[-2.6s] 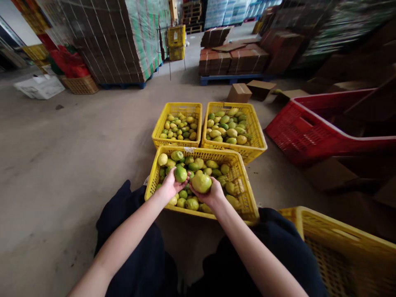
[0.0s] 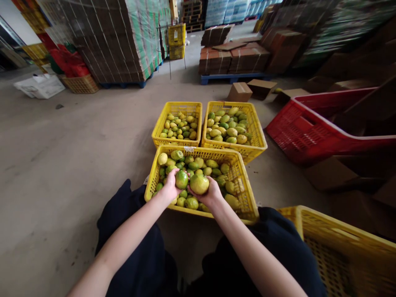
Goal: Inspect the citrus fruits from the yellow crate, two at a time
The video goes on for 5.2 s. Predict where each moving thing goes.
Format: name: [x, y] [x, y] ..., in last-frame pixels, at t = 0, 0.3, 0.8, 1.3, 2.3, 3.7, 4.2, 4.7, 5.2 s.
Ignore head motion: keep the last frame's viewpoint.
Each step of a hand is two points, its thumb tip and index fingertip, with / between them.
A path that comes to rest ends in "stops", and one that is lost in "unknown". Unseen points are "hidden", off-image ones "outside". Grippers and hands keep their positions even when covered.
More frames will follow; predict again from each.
small green citrus fruit: [181, 179] [180, 177] [180, 175] [181, 171] [180, 178] stops
large yellow-green citrus fruit: [199, 183] [201, 182] [201, 179] [205, 175] [208, 180] stops
right hand: [203, 176]/[199, 174] [205, 175]/[199, 174] [207, 172]/[199, 170] [209, 165]/[201, 167] [209, 169]/[204, 168] [206, 171]/[201, 170] stops

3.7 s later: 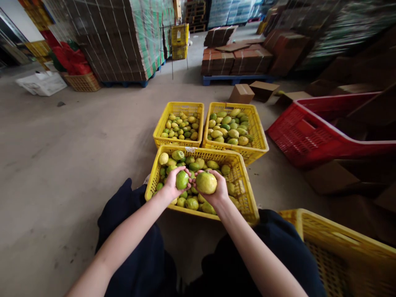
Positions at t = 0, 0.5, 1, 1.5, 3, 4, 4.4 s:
small green citrus fruit: [182, 180] [182, 180] [181, 181] [181, 179] [188, 165] stops
large yellow-green citrus fruit: [206, 183] [205, 183] [204, 184] [207, 182] [206, 166] [205, 172] [209, 178]
left hand: [187, 168]/[187, 172] [186, 168]/[186, 172] [186, 170]/[187, 174] [185, 167]/[186, 170] [193, 171]/[189, 157] [192, 166]/[191, 163] [190, 164]/[192, 164]
right hand: [207, 172]/[202, 170] [207, 172]/[202, 170] [205, 173]/[201, 171] [207, 171]/[201, 169] [197, 172]/[207, 157] [202, 166]/[205, 164] [211, 164]/[209, 166]

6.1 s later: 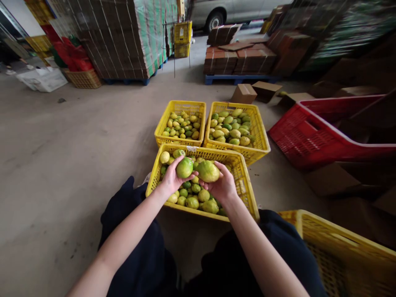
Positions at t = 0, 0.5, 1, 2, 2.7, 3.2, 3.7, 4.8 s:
small green citrus fruit: [184, 167] [184, 169] [200, 170] hidden hidden hidden hidden hidden
large yellow-green citrus fruit: [208, 172] [211, 173] [226, 174] [238, 172] [206, 173] hidden hidden hidden
left hand: [183, 157]/[189, 159] [182, 160]/[185, 157] [199, 157]/[202, 153] [186, 145]/[189, 149] [178, 189]/[174, 184] [173, 184]/[171, 179] [172, 181]/[170, 176] [186, 180]/[186, 162]
right hand: [213, 162]/[202, 165] [219, 167]/[212, 162] [236, 164]/[227, 161] [245, 161]/[241, 158] [211, 161]/[212, 162] unknown

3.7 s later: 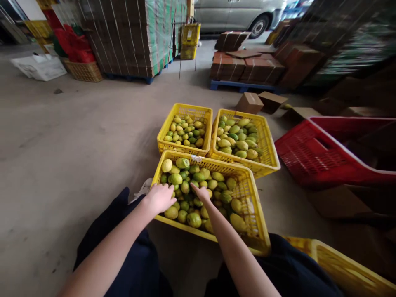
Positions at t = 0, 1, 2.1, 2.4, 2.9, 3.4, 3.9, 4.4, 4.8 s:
bumpy light green citrus fruit: hidden hidden [170, 162] [175, 166] [200, 174] [208, 175] [198, 172] [194, 183] [193, 184]
yellow citrus fruit: hidden hidden hidden [181, 198] [225, 180] [230, 180] [221, 181] [227, 195] [234, 196]
left hand: [176, 198]/[173, 190] [193, 200]/[194, 178] [163, 149]/[180, 157] [171, 153]/[184, 160] [207, 179]/[202, 168] [216, 185]/[208, 166] [193, 167]/[194, 167] [197, 167]/[202, 175] [195, 169]/[201, 171]

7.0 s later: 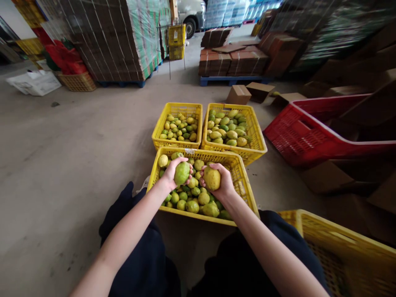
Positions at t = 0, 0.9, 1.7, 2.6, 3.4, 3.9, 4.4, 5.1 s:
bumpy light green citrus fruit: [182, 173] [183, 166] [179, 164] [179, 168] [178, 166] [178, 165] [180, 166] [183, 170]
yellow citrus fruit: [212, 178] [210, 176] [208, 176] [212, 178] [206, 174] [205, 171] [201, 174] [203, 180]
left hand: [186, 159]/[193, 164] [183, 152]/[186, 157] [178, 152]/[185, 154] [182, 154]/[184, 157] [174, 158]/[177, 157] [173, 159]/[177, 157] [174, 154]/[179, 156] [180, 155]/[189, 164]
right hand: [211, 166]/[205, 168] [208, 162]/[203, 165] [208, 164]/[199, 164] [211, 165]/[208, 164] [209, 166]/[206, 164] [208, 165]/[202, 165] [201, 171]/[203, 165] [206, 163]/[198, 171]

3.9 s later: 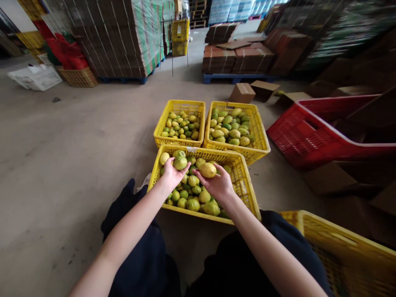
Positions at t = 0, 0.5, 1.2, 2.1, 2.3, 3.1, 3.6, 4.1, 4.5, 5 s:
bumpy light green citrus fruit: [180, 163] [183, 164] [185, 168] [184, 170] [184, 169] [182, 163] [185, 165] [186, 167] stops
yellow citrus fruit: [208, 170] [204, 173] [206, 178] [207, 179] [206, 178] [206, 176] [204, 177] stops
left hand: [175, 157]/[179, 155] [177, 152]/[181, 154] [183, 153]/[192, 162] [183, 155]/[190, 161] [183, 155]/[191, 159] [182, 152]/[187, 155] [183, 155]/[190, 156] [184, 156]/[190, 156] stops
right hand: [211, 164]/[205, 164] [204, 169]/[206, 163] [210, 162]/[201, 169] [207, 165]/[202, 169] [207, 163]/[201, 168] [206, 163]/[200, 166] [204, 165]/[198, 167] stops

